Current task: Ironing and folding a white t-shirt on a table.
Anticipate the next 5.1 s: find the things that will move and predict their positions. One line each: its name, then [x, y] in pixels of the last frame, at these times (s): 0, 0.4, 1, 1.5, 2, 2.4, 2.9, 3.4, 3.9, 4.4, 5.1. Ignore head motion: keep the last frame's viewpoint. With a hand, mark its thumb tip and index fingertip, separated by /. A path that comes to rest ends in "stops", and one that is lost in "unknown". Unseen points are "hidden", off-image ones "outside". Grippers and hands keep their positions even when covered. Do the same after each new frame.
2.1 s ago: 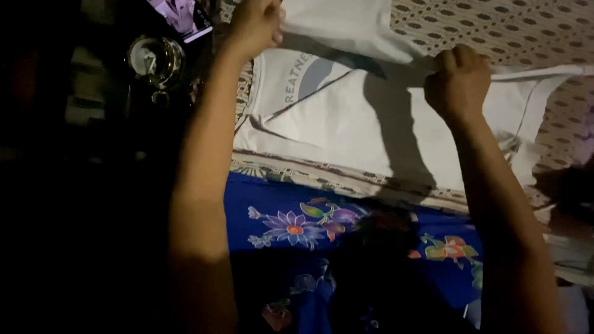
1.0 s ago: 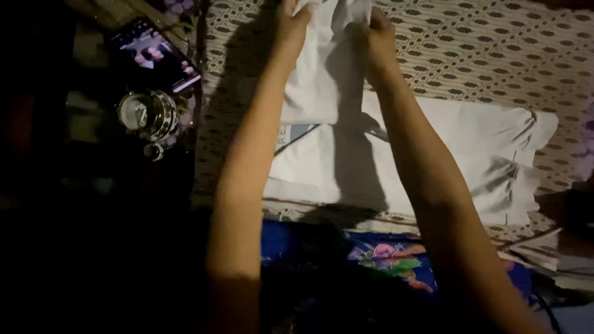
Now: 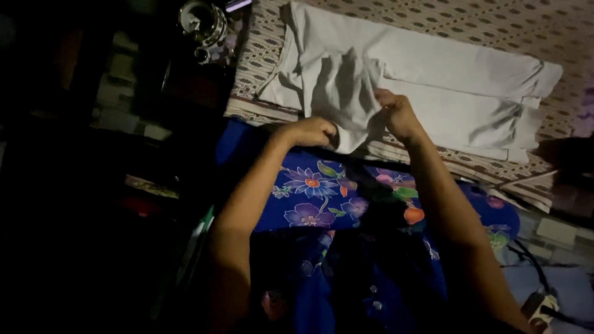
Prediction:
white long-sleeved t-shirt: [399, 85] [407, 84] [422, 100] [418, 101] [409, 99] [415, 106] [407, 99] [401, 99] stops
left hand: [327, 139]/[335, 135] [327, 93]/[323, 96] [296, 15]/[295, 9] [287, 1]/[277, 5] [405, 47]/[408, 23] [433, 88]/[440, 84] [414, 90]/[420, 87] [435, 88]/[437, 50] [475, 128]/[496, 100] [523, 161]/[541, 137] [481, 114]/[482, 84]
right hand: [378, 108]/[367, 100] [381, 113]/[380, 109] [437, 33]/[441, 20] [417, 38]/[442, 11] [527, 90]/[528, 77] [549, 97]/[551, 87] [541, 112]/[543, 110] [523, 88]/[554, 69] [526, 134]/[553, 122] [589, 192]/outside outside

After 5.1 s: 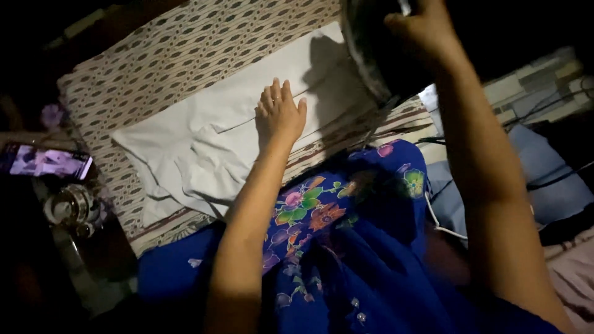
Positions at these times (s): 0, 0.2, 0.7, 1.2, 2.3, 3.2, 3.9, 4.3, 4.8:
white long-sleeved t-shirt: [251, 125] [251, 125] [251, 125] [251, 125] [251, 125] [251, 125] [251, 125] [251, 125] [239, 117]
black corded clothes iron: [382, 48] [335, 62] [314, 73] [258, 102] [212, 109] [326, 34] outside outside outside
left hand: [304, 101]/[285, 81] [289, 111]/[268, 90] [271, 124]/[251, 105] [200, 125]/[185, 117] [145, 147]/[120, 138] [238, 107]/[222, 99] [261, 112]/[247, 94] [213, 130]/[205, 114] [157, 174]/[154, 165]
right hand: [389, 20]/[398, 1] [334, 41]/[347, 23] [308, 49]/[319, 39] [253, 88]/[259, 70] [192, 91]/[197, 82] [322, 13]/[331, 4] outside [252, 65]/[247, 53] [205, 176]/[209, 167]

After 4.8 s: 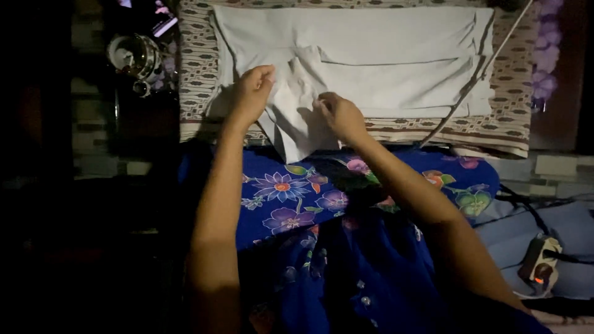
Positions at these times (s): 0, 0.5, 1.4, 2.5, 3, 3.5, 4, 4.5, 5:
black corded clothes iron: outside outside outside outside outside [507, 1] [342, 51] [344, 39] [326, 42]
left hand: [272, 77]/[271, 67] [258, 29]/[266, 40] [271, 29]/[270, 28] [385, 77]/[385, 45] [386, 82]/[389, 52] [340, 71]/[333, 49] [308, 76]/[301, 44] [304, 79]/[300, 46] [272, 63]/[250, 45]
right hand: [315, 104]/[320, 98] [429, 20]/[435, 20] [485, 52]/[518, 40] [539, 45]/[587, 13] unknown

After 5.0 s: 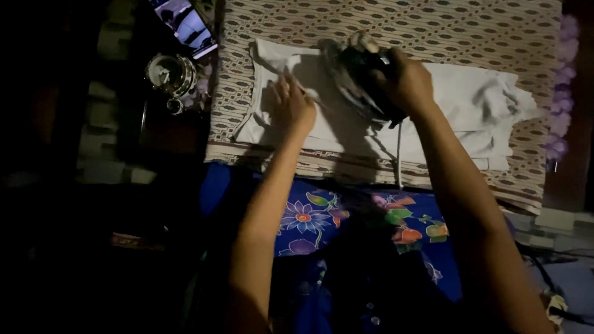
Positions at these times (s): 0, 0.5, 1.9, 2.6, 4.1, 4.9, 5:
black corded clothes iron: [364, 82] [330, 74] [391, 76] [494, 92] [532, 122] outside outside
left hand: [308, 94]/[288, 72] [280, 65]/[270, 42] [364, 107]/[363, 85] [412, 125]/[413, 104] [458, 143]/[464, 124] [525, 181]/[537, 164] [527, 183]/[540, 168]
right hand: [371, 71]/[384, 53] [326, 54]/[343, 50] [406, 57]/[419, 55] [503, 80]/[526, 75] [551, 107]/[573, 102] outside outside

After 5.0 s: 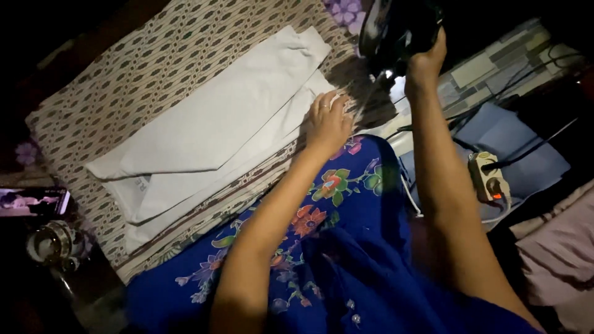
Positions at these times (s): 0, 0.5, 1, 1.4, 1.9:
white long-sleeved t-shirt: [218, 139] [218, 139] [218, 139] [215, 138] [173, 152]
left hand: [349, 117]/[345, 97] [359, 126]/[357, 111] [305, 95]/[298, 78] [277, 73]/[270, 63] [152, 91]/[155, 72]
right hand: [414, 50]/[426, 17] [409, 42]/[420, 28] [322, 70]/[334, 54] [290, 53]/[302, 55] [164, 81]/[165, 80]

